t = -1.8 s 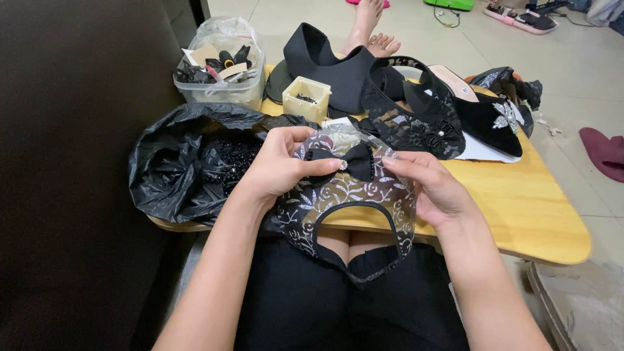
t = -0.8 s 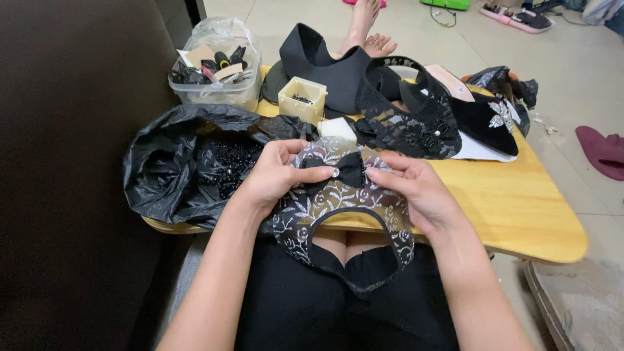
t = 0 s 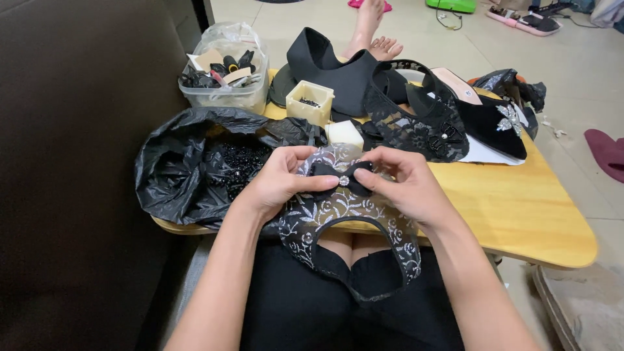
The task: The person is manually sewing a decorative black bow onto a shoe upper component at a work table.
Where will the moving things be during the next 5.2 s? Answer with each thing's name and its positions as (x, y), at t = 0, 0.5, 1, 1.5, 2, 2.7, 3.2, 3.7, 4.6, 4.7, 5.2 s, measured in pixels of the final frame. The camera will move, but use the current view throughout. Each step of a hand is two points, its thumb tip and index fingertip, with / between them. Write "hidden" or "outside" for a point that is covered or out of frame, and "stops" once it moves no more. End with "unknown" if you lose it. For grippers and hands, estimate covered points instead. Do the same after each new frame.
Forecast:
black bow with rhinestone center: (343, 179) (440, 119) (383, 126) stops
sheer shoe upper with silver leaf pattern: (348, 203) (354, 191) (349, 191) (337, 191) (347, 179) (331, 150) (325, 82) (377, 17) (357, 67) stops
left hand: (338, 187)/(336, 166) (330, 182)/(333, 168) (332, 182)/(331, 161) (324, 177)/(324, 168) (312, 162)/(314, 159) (280, 138)/(288, 133) (225, 119)/(277, 99) (236, 116)/(267, 97) (249, 121)/(289, 115) (251, 122)/(290, 115) (264, 133)/(299, 124)
right hand: (356, 176)/(355, 168) (465, 121)/(463, 129) (397, 111)/(411, 114) (358, 169)/(358, 163) (394, 153)/(393, 158) (388, 211)/(398, 215) (376, 82)/(375, 78) (347, 58)/(342, 61) (337, 68)/(323, 76) (351, 77)/(348, 79) (431, 145)/(436, 131)

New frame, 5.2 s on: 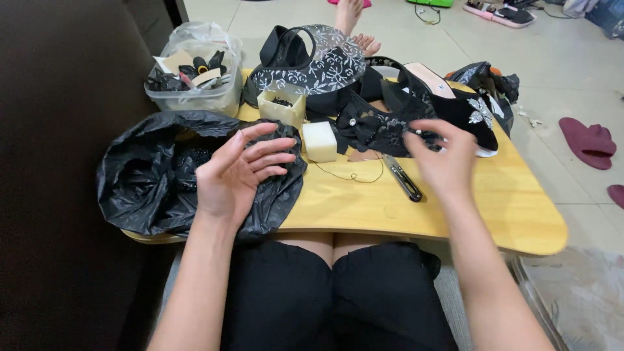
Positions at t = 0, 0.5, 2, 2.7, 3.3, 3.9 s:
black bow with rhinestone center: (355, 123) (399, 103) (312, 155) stops
left hand: (234, 135)/(272, 124) (237, 138)/(272, 125) (319, 157)/(316, 153) stops
right hand: (408, 139)/(412, 125) (411, 117)/(412, 119) (332, 169)/(332, 166) stops

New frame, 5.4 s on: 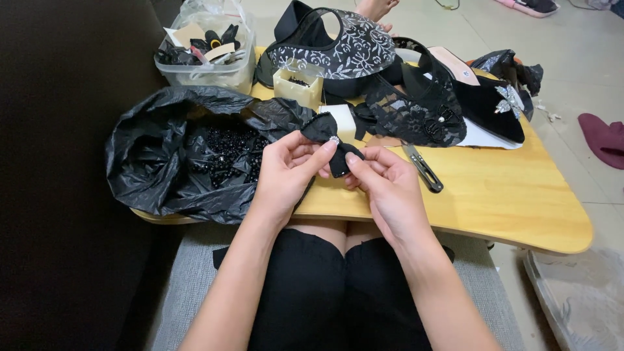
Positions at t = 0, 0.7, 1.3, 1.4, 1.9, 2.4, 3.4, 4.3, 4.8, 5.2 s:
black bow with rhinestone center: (333, 142) (322, 147) (294, 138) (292, 139) (285, 138) (283, 137) (204, 123) (289, 133) (287, 150) (306, 146)
needle with black thread: hidden hidden (352, 159) (352, 159) (352, 159) (352, 159) (341, 157) (371, 165) (363, 167) (349, 169)
left hand: (337, 147)/(332, 140) (334, 146)/(329, 137) (291, 117)/(308, 125) (287, 117)/(306, 125) (275, 116)/(298, 119) (269, 117)/(293, 112) (195, 103)/(209, 112) (295, 129)/(298, 139) (304, 142)/(295, 146) (315, 136)/(308, 148)
right hand: (349, 157)/(349, 155) (336, 168)/(341, 160) (409, 129)/(406, 181) (418, 124)/(413, 181) (390, 141)/(411, 184) (369, 141)/(385, 177) (360, 167)/(356, 161) (431, 138)/(435, 127) (383, 160)/(383, 153) (359, 137)/(360, 132)

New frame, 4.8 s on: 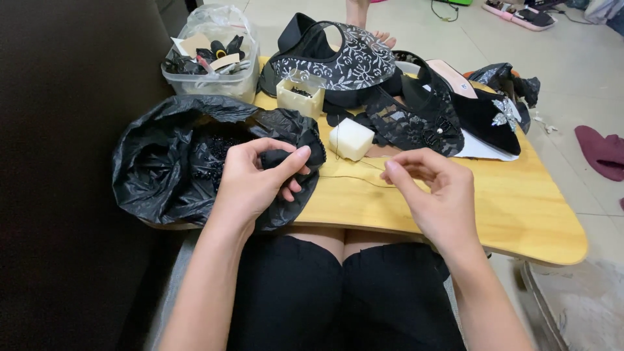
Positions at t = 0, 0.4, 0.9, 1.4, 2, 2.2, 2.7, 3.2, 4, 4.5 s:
black bow with rhinestone center: (291, 158) (309, 155) (324, 159) (338, 159) (340, 162) (341, 161) (344, 163) (352, 155) (359, 153) (365, 153)
needle with black thread: (366, 175) (352, 178) hidden hidden hidden hidden hidden hidden hidden hidden
left hand: (307, 150)/(298, 154) (319, 145)/(312, 156) (323, 141)/(324, 161) (347, 171)/(345, 151) (345, 171)/(344, 159) (344, 166)/(345, 152) (343, 165)/(343, 154) (324, 146)/(330, 155) (331, 149)/(335, 160) (338, 160)/(335, 166)
right hand: (386, 169)/(385, 162) (362, 146)/(363, 142) (328, 157)/(329, 153) (346, 154)/(348, 155) (352, 155)/(351, 154) (352, 154)/(351, 154) (353, 157)/(352, 155) (370, 147)/(362, 148) (377, 145)/(368, 147) (382, 144)/(375, 146)

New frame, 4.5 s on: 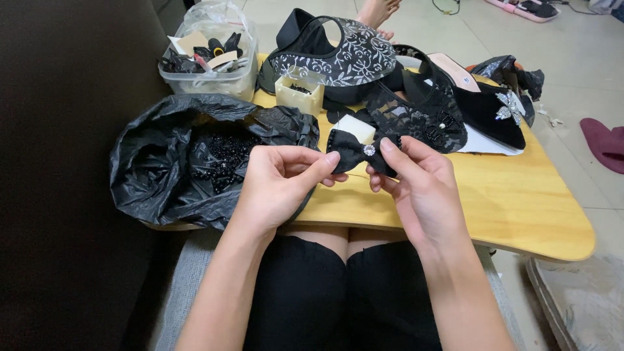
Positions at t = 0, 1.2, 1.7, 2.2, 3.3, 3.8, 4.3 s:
black bow with rhinestone center: (368, 151) (350, 159) (354, 157) (358, 155) (364, 158) (374, 160) (364, 160)
left hand: (340, 159)/(338, 165) (330, 156)/(327, 160) (331, 160)/(331, 163) (334, 159)/(339, 159) (336, 164)/(338, 162) (341, 166)/(344, 161) (321, 143)/(315, 135)
right hand: (384, 142)/(377, 144) (372, 159)/(367, 155) (376, 157)/(369, 154) (378, 161)/(377, 159) (379, 163)/(388, 154) (389, 161)/(394, 154) (386, 157)/(386, 151)

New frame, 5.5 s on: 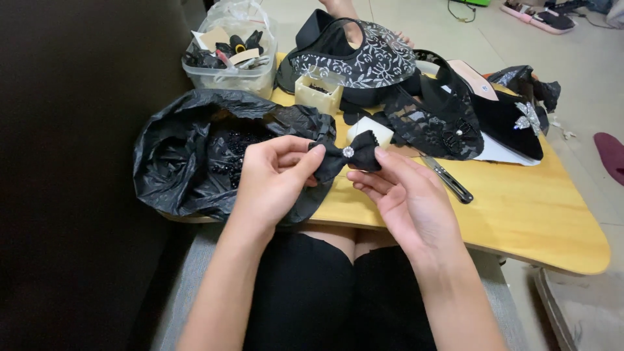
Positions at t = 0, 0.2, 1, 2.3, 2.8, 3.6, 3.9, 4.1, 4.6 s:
black bow with rhinestone center: (348, 153) (360, 160) (459, 89) (480, 131) stops
black lace shoe upper: (436, 124) (436, 124) (436, 124) (406, 110) (406, 105) (428, 119) stops
small black fabric ornament: hidden hidden hidden hidden hidden (417, 153) (460, 151) (454, 154) (456, 154)
left hand: (323, 149)/(323, 149) (333, 152)/(330, 150) (360, 152)/(368, 148) (398, 168)/(403, 167) (400, 171)/(405, 169) (389, 129)/(390, 148) (390, 133)/(393, 150) (392, 134)/(395, 151) (398, 129)/(402, 148)
right hand: (380, 153)/(374, 155) (379, 162)/(373, 170) (462, 91)/(460, 97) (392, 139)/(400, 120) (400, 125)/(400, 126) (432, 142)/(421, 144) (477, 145)/(470, 149) (469, 160)/(468, 155) (466, 160)/(472, 151)

